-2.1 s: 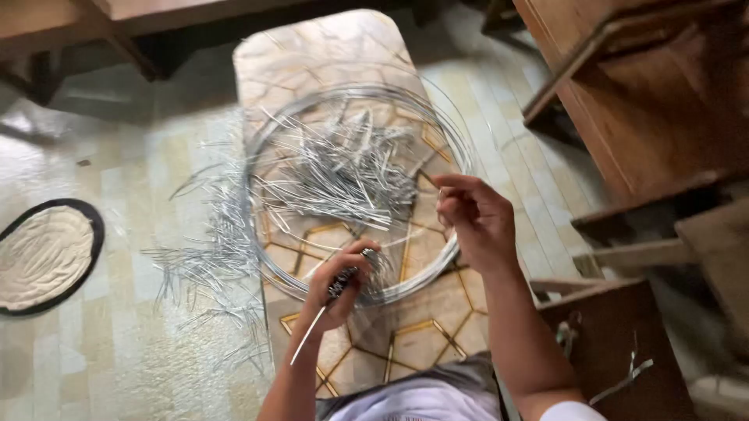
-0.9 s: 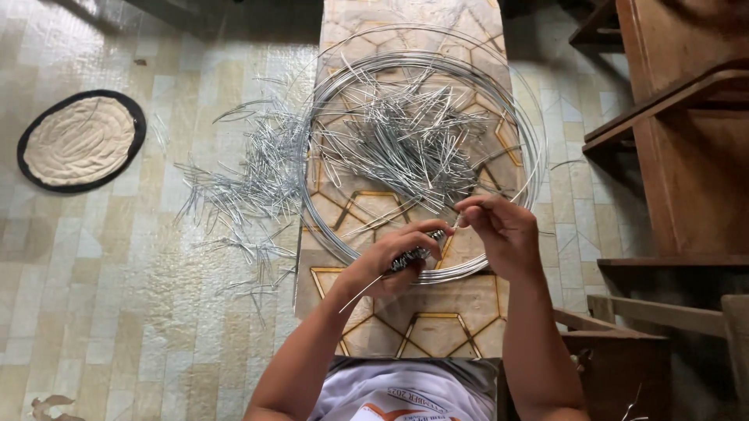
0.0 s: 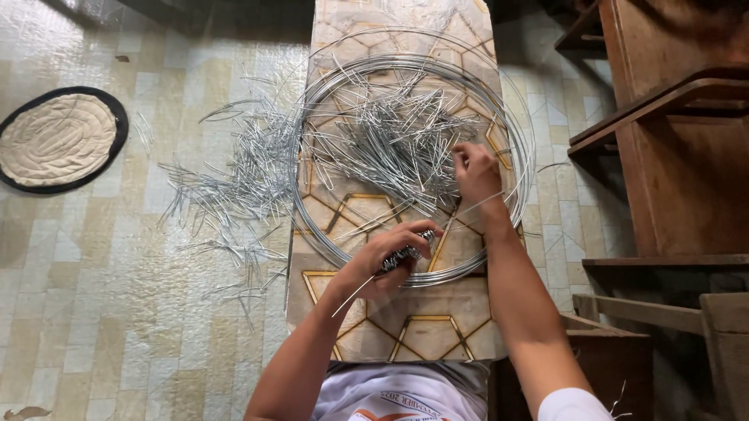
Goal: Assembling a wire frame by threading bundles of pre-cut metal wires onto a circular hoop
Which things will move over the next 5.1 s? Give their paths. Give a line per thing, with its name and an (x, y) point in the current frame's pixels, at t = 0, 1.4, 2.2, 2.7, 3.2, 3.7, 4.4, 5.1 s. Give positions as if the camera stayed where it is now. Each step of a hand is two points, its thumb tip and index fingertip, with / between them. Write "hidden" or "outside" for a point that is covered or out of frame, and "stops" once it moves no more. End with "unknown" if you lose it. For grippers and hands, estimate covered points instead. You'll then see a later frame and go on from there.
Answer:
right hand: (452, 157)/(452, 153) (519, 182)/(503, 184) (439, 223)/(432, 226) (440, 220)/(437, 219) (475, 166)/(466, 154) (489, 155)/(492, 153) (510, 195)/(510, 191) (442, 230)/(447, 228)

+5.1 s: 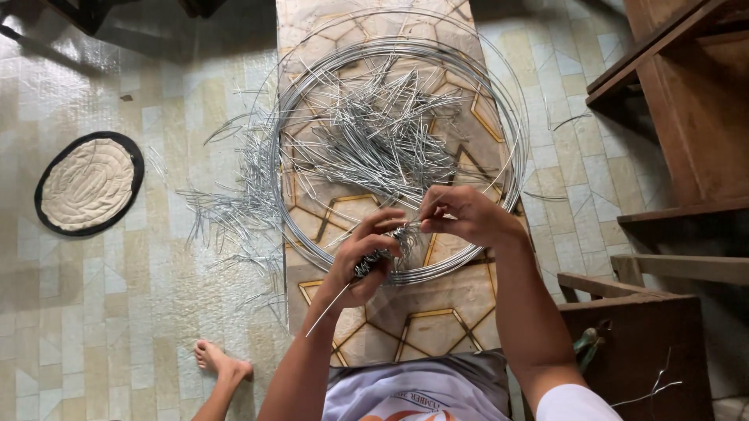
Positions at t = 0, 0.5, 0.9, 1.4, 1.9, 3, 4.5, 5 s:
right hand: (419, 228)/(423, 225) (415, 226)/(419, 222) (398, 186)/(401, 170) (459, 171)/(450, 161) (490, 163)/(486, 151) (444, 196)/(438, 193) (498, 144)/(494, 141) (480, 201)/(482, 181)

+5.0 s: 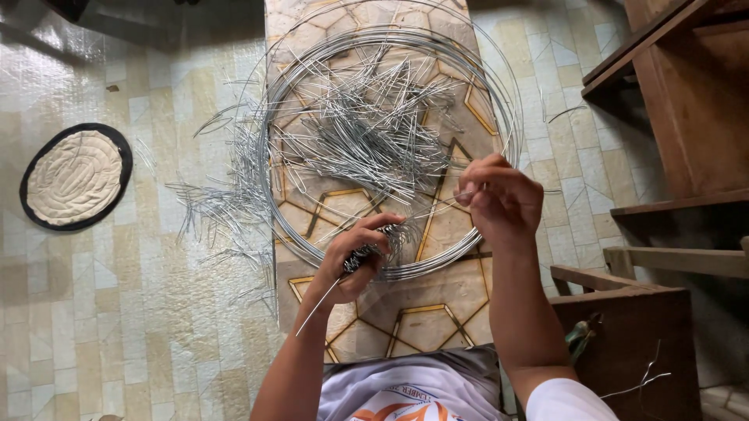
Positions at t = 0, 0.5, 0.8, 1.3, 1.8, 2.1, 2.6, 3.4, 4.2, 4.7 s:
wire strand threaded with a bundle of short wires: (367, 250) (370, 253) (367, 247) (351, 266) (350, 273) (351, 275) (352, 272) (359, 277) (363, 305) (370, 311)
left hand: (378, 261)/(389, 254) (380, 261)/(390, 255) (382, 259)/(390, 224) (296, 280)/(341, 213) (305, 291)/(352, 233) (340, 311)/(356, 241) (358, 317)/(338, 236) (378, 303)/(390, 260) (371, 321)/(388, 292) (383, 330)/(403, 286)
right hand: (472, 195)/(474, 175) (439, 220)/(427, 187) (415, 211)/(407, 208) (415, 222)/(407, 222) (410, 211)/(405, 210) (414, 204)/(405, 209) (410, 201)/(399, 201) (408, 202)/(401, 201) (389, 248)/(382, 242) (405, 239)/(400, 233)

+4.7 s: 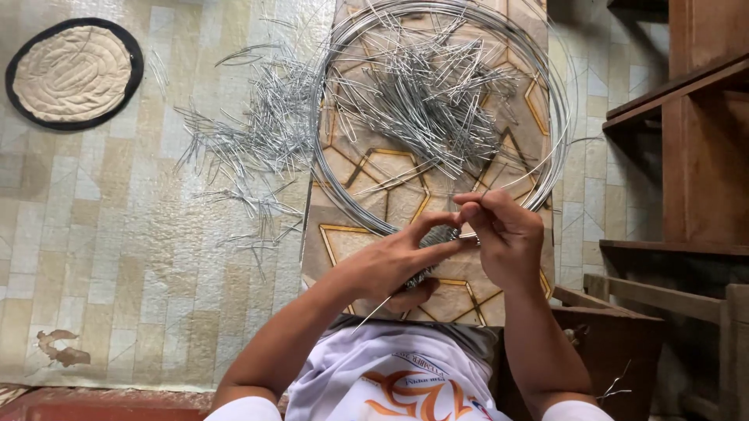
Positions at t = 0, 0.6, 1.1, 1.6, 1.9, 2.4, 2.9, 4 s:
left hand: (429, 284)/(469, 242) (418, 280)/(462, 242) (418, 274)/(460, 248) (419, 278)/(460, 251) (420, 276)/(459, 252) (419, 274)/(460, 250) stops
right hand: (471, 202)/(465, 196) (450, 162)/(447, 152) (446, 181)/(446, 170) (518, 136)/(534, 131) (491, 147)/(496, 132) (470, 204)/(461, 182) (468, 142)/(474, 136) (508, 159)/(507, 144)

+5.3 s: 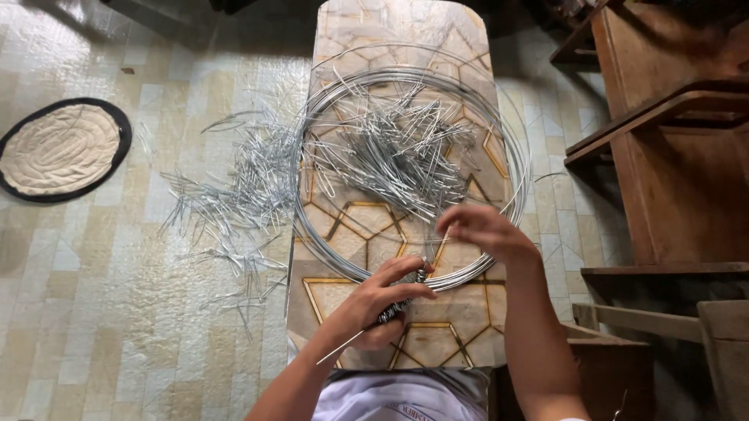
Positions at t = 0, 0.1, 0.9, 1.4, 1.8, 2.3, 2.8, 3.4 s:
wire strand threaded with a bundle of short wires: (399, 304) (400, 305) (399, 302) (413, 290) (412, 293) (403, 299) (399, 304) (397, 303)
right hand: (449, 236)/(438, 232) (450, 200)/(446, 195) (446, 215)/(427, 201) (446, 219)/(439, 215) (444, 219)/(437, 218) (461, 227)/(453, 232) (447, 222)/(445, 227) (481, 205)/(483, 197)

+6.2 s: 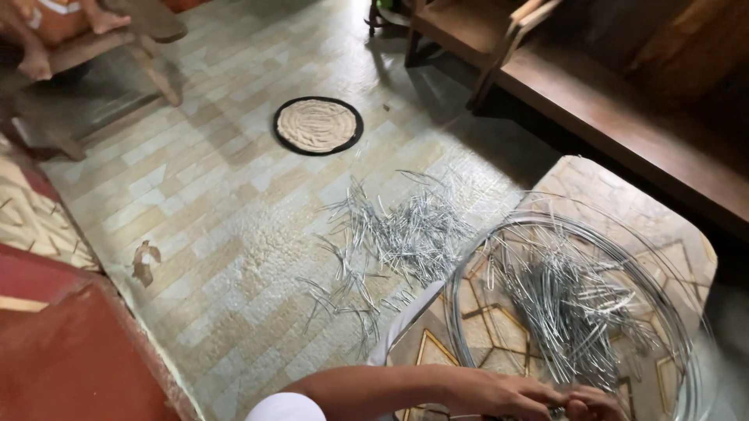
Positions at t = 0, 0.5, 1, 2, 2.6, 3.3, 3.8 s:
wire strand threaded with a bundle of short wires: (548, 413) (488, 394) (518, 389) (510, 392) stops
short hairpin-shaped wire piece: (490, 274) (490, 274) (490, 274) (481, 261) (488, 266) hidden hidden
left hand: (536, 418)/(558, 418) (485, 409)/(536, 397) (510, 407)/(561, 402) (507, 409)/(554, 406) stops
right hand: (573, 401)/(571, 396) (591, 399)/(580, 384) (556, 335)/(565, 327) (470, 273)/(473, 257) (487, 285)/(487, 279) (572, 361)/(576, 348) (507, 290)/(503, 274)

